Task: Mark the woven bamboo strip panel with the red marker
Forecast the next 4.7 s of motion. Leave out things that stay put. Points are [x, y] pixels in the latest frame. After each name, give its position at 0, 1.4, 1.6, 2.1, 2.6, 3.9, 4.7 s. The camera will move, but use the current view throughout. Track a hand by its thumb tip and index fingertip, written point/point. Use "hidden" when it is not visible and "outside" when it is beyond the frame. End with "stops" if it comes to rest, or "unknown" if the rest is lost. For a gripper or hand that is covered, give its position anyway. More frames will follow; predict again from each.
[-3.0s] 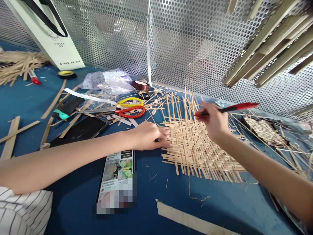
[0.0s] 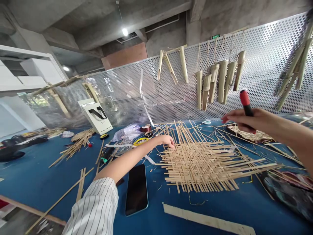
red and black marker pen: [247, 108] [204, 133] [192, 146] [193, 147] [203, 125] [184, 137] [189, 136]
left hand: [174, 149]/[174, 147] [181, 158]/[177, 143] [182, 157]/[177, 144] [181, 156]/[178, 146] [169, 158]/[175, 142] [167, 157]/[174, 141] [167, 157]/[174, 141]
right hand: [226, 115]/[222, 120] [203, 136]/[208, 138] [198, 145]/[193, 143] [201, 149]/[192, 146] [191, 124]/[193, 134] [177, 145]/[181, 144] [182, 144]/[186, 144]

